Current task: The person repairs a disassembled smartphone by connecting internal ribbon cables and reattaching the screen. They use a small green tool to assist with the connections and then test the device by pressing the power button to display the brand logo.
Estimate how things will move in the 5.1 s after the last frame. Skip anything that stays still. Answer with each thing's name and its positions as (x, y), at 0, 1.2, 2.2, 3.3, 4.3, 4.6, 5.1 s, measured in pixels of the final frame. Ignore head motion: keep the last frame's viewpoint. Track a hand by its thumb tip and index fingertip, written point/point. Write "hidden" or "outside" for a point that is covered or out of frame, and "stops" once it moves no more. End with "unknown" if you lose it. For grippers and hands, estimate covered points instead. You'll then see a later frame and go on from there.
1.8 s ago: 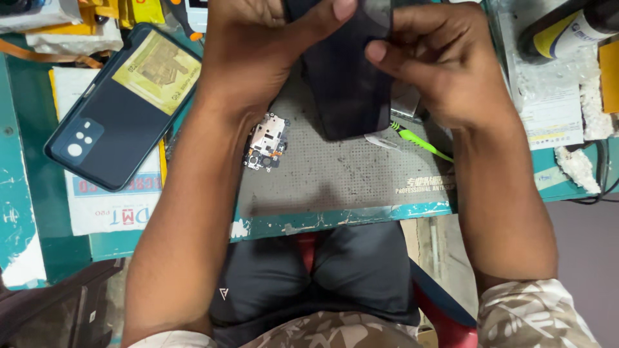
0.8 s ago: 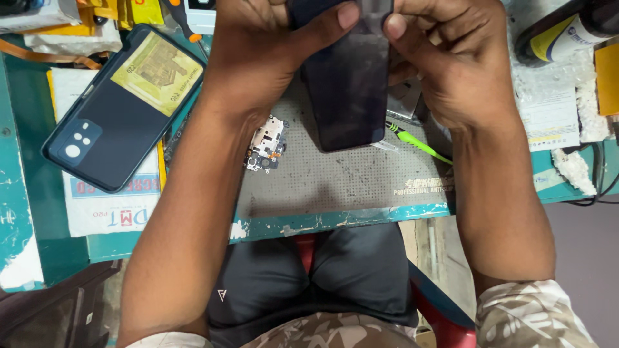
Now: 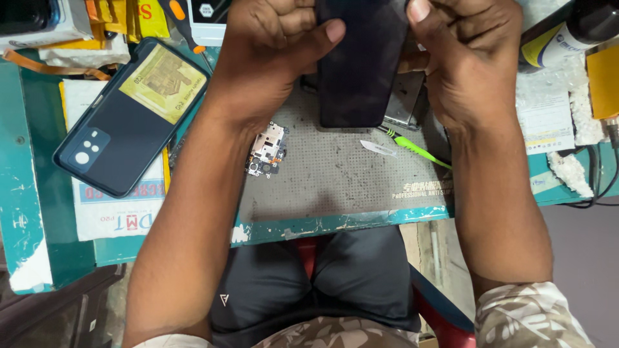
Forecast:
black vivo smartphone: (361, 39) outside outside outside stops
left hand: (334, 34)/(275, 48) outside outside outside outside outside (330, 2)/outside
right hand: (415, 0)/(409, 17) (341, 91)/(343, 31) (339, 91)/(337, 18) (355, 80)/(352, 10) outside outside outside

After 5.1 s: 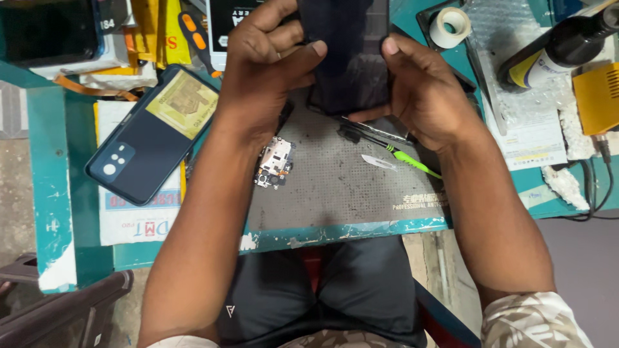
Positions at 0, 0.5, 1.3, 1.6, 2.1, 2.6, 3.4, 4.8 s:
black vivo smartphone: (345, 33) (346, 37) (346, 33) (346, 38) (349, 46) (348, 38) (345, 40) (316, 82)
left hand: (324, 51)/outside (321, 55)/(319, 4) (325, 57)/(328, 15) (325, 55)/(324, 7) (327, 50)/(324, 9) (323, 54)/(316, 2) (326, 43)/(312, 1) (334, 209)/(329, 26)
right hand: (391, 45)/(359, 39) (391, 46)/(356, 36) (390, 49)/(356, 34) (393, 46)/(357, 39) (398, 39)/(363, 46) (394, 40)/(356, 38) (379, 56)/(353, 46) (360, 100)/(340, 95)

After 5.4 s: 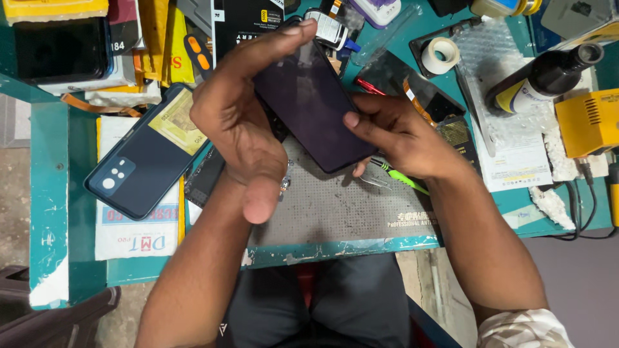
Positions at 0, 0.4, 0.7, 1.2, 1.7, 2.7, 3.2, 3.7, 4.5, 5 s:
black vivo smartphone: (309, 97) (306, 97) (309, 95) (307, 94) (366, 48) (340, 54) (306, 95) (306, 99) stops
left hand: (257, 226)/(286, 39) (261, 228)/(284, 44) (243, 215)/(278, 25) (235, 174)/(261, 21) (318, 53)/(314, 27) (282, 34)/(298, 37) (294, 35)/(308, 45) (302, 37)/(306, 51) (299, 35)/(305, 58) (300, 37)/(303, 58)
right hand: (348, 119)/(329, 119) (348, 118)/(337, 126) (348, 115)/(336, 122) (350, 114)/(335, 120) (390, 62)/(366, 55) (375, 83)/(354, 81) (355, 108)/(336, 114) (353, 104)/(331, 110) stops

